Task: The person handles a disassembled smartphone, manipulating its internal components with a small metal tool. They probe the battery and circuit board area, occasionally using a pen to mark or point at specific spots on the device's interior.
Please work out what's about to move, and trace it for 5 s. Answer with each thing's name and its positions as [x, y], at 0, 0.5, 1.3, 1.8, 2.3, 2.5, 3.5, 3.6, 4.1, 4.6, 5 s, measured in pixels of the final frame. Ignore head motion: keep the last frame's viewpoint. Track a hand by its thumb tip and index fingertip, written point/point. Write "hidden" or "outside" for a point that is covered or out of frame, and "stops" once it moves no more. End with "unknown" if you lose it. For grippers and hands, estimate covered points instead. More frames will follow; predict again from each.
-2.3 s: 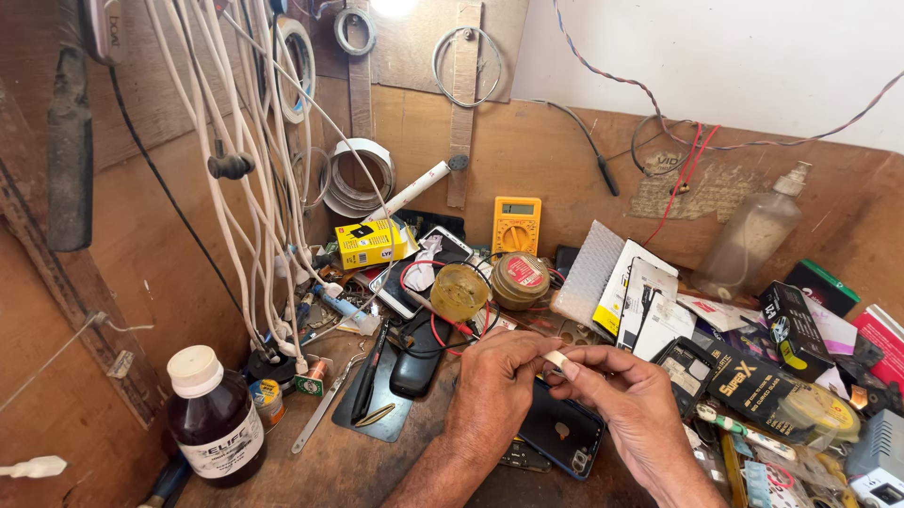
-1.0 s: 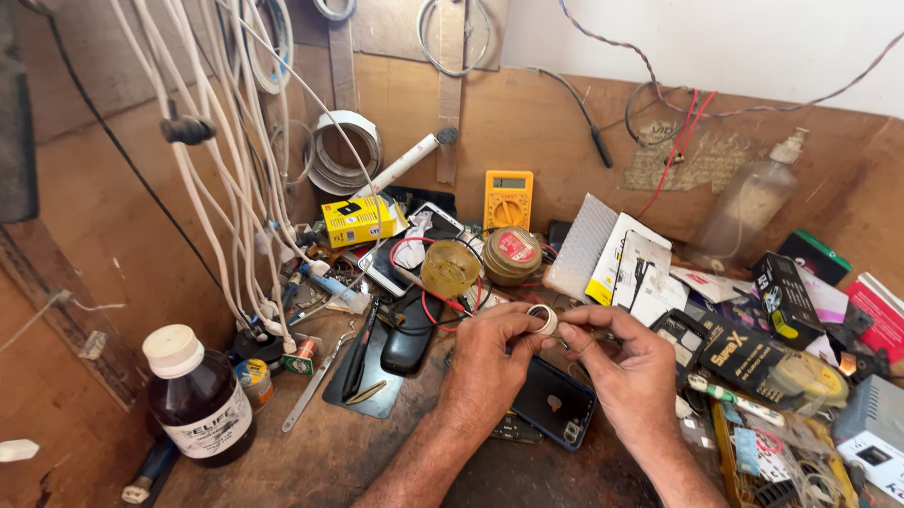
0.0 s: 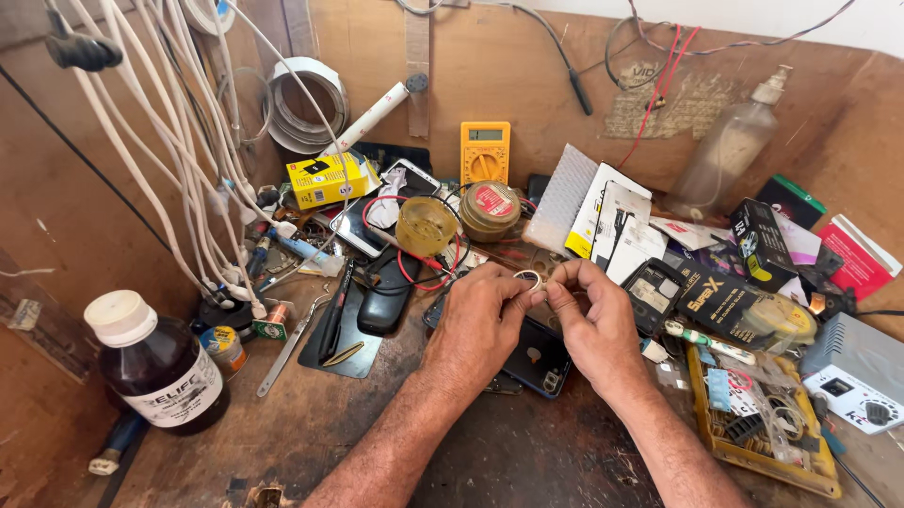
left hand: [534, 294]/[528, 288] [524, 285]/[510, 289] [538, 302]/[507, 307] [518, 296]/[509, 297] [517, 302]/[510, 300] [519, 305]/[512, 301] [529, 298]/[518, 243] [532, 302]/[528, 248] [554, 252]/[564, 232] [578, 251]/[567, 228] [575, 264]/[553, 232]
right hand: [548, 284]/[549, 289] [559, 284]/[554, 281] [551, 288]/[554, 286] [550, 290]/[554, 267] [540, 302]/[542, 289] [540, 306]/[543, 291] [640, 253]/[608, 264] [659, 249]/[616, 262] [688, 246]/[618, 264] [655, 244]/[601, 265] [618, 252]/[590, 259]

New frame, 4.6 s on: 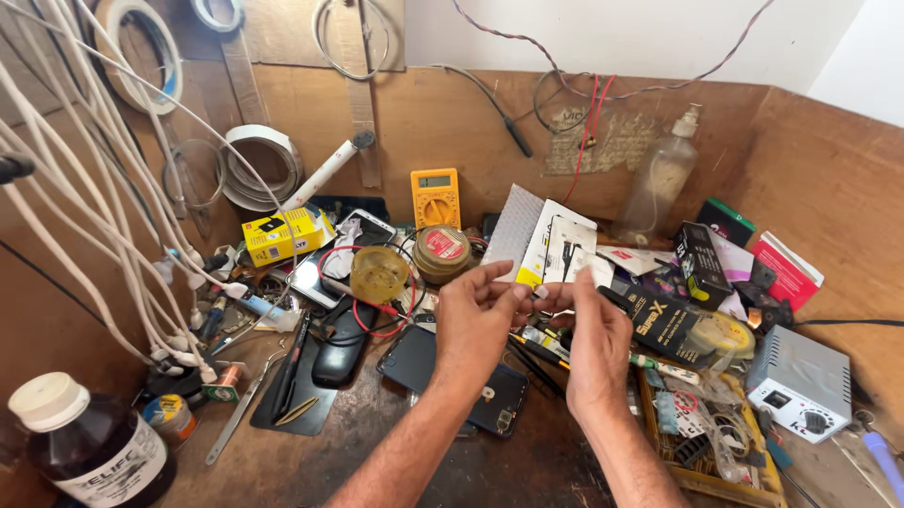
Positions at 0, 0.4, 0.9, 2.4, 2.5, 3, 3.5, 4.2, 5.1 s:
dark blue smartphone screen assembly: [446, 380] [446, 380] [446, 380] [446, 380] [446, 380] [426, 397] [427, 396] [436, 366] [400, 352]
left hand: [522, 287]/[512, 264] [519, 300]/[498, 270] [520, 303]/[489, 270] [453, 330]/[438, 296] [439, 335]/[422, 306] [407, 354]/[395, 328] [398, 362]/[392, 334] [411, 346]/[363, 335] [461, 347]/[445, 341]
right hand: [590, 274]/[546, 297] [558, 285]/[534, 293] [541, 295]/[526, 297] [512, 320]/[519, 320] [511, 320]/[517, 313] [511, 371]/[517, 330] [515, 376]/[516, 345] [514, 354]/[539, 330] [488, 351]/[513, 334]

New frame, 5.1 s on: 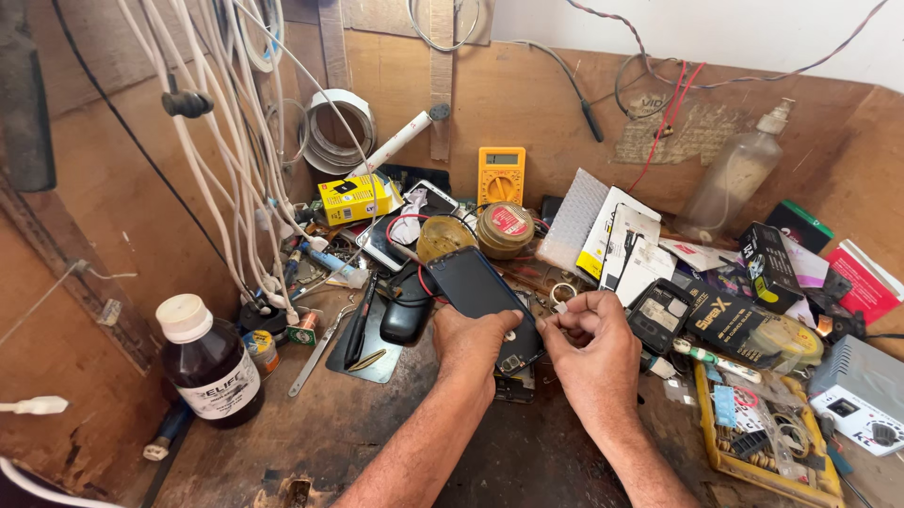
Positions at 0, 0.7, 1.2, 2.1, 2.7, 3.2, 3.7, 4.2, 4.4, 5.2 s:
right hand: [544, 323]/[571, 309] [541, 323]/[571, 308] [541, 324]/[568, 310] [547, 304]/[536, 310] [541, 305]/[527, 311] [541, 306]/[529, 313] [543, 305]/[531, 309] [548, 301]/[533, 308] [548, 302]/[532, 309] [544, 305]/[539, 321]

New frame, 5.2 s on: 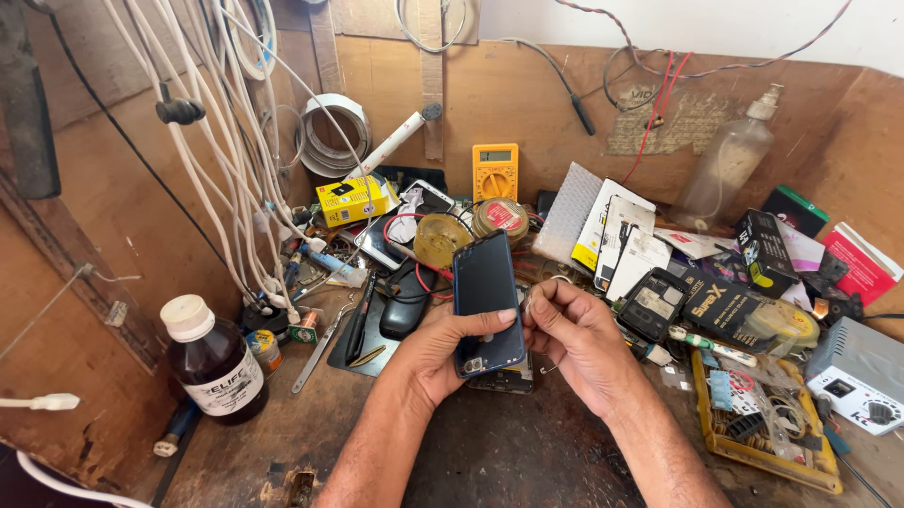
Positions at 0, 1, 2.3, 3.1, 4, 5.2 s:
dark blue smartphone screen assembly: [487, 303] [488, 306] [488, 305] [490, 303] [491, 305] [462, 289]
left hand: [507, 317]/[504, 298] [509, 319]/[509, 301] [509, 319]/[507, 298] [509, 318]/[508, 300] [511, 320]/[508, 300] [498, 303]/[474, 287]
right hand: [538, 297]/[534, 313] [530, 303]/[525, 312] [527, 306]/[525, 313] [533, 301]/[528, 309] [534, 300]/[532, 309] [514, 315]/[504, 291]

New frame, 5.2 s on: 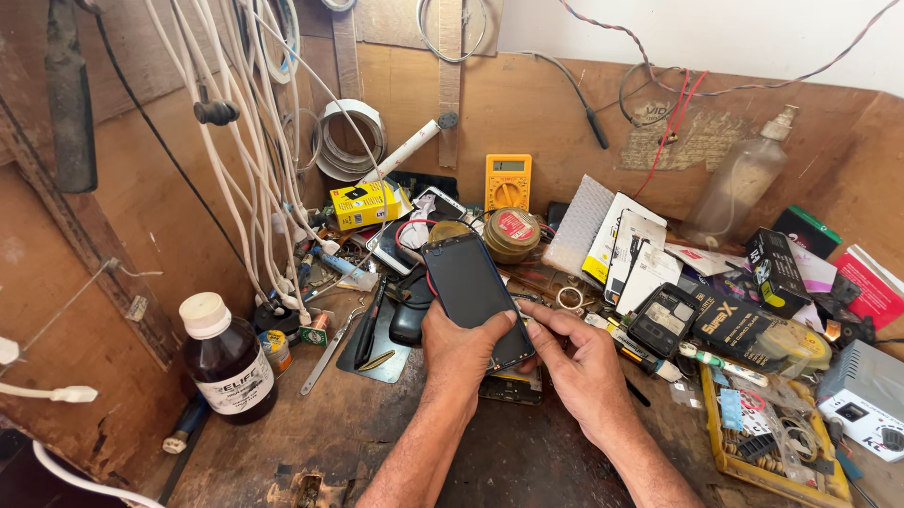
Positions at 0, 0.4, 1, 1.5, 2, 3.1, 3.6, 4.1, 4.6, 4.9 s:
dark blue smartphone screen assembly: [476, 299] [476, 301] [474, 301] [476, 299] [476, 299] [471, 298] [486, 296] stops
right hand: [527, 327]/[517, 303] [527, 330]/[516, 305] [526, 329]/[521, 300] [548, 317]/[548, 279] [559, 311]/[544, 287] [543, 320]/[534, 291] [553, 305]/[542, 301] [542, 312]/[540, 311] [541, 311]/[537, 316] [554, 307]/[543, 307]

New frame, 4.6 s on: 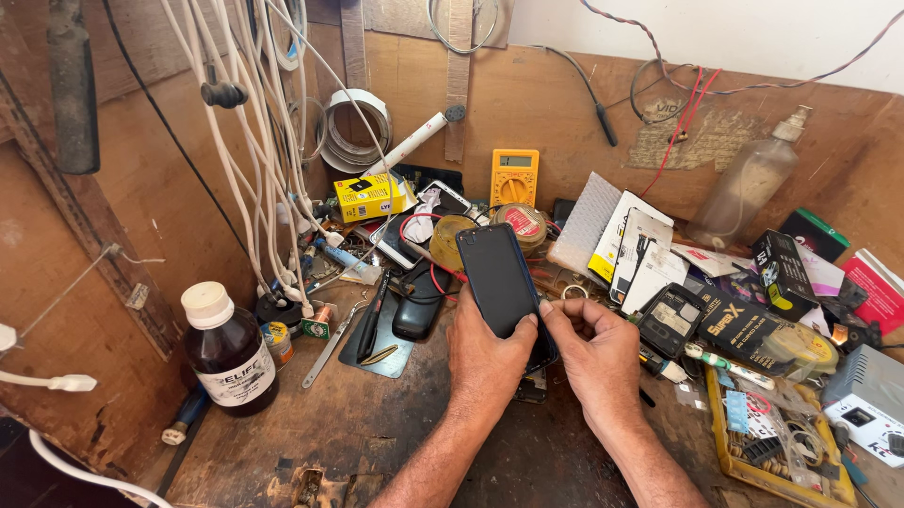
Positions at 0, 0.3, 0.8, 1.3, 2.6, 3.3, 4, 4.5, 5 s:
dark blue smartphone screen assembly: [504, 294] [497, 294] [502, 293] [502, 296] [501, 295] [487, 296] stops
right hand: [547, 308]/[542, 314] [560, 305]/[549, 305] [551, 305]/[543, 309] [555, 303]/[547, 308] [546, 314]/[550, 310] [544, 319]/[539, 318] [542, 325]/[534, 316] [539, 326]/[533, 317] [537, 324]/[529, 297]

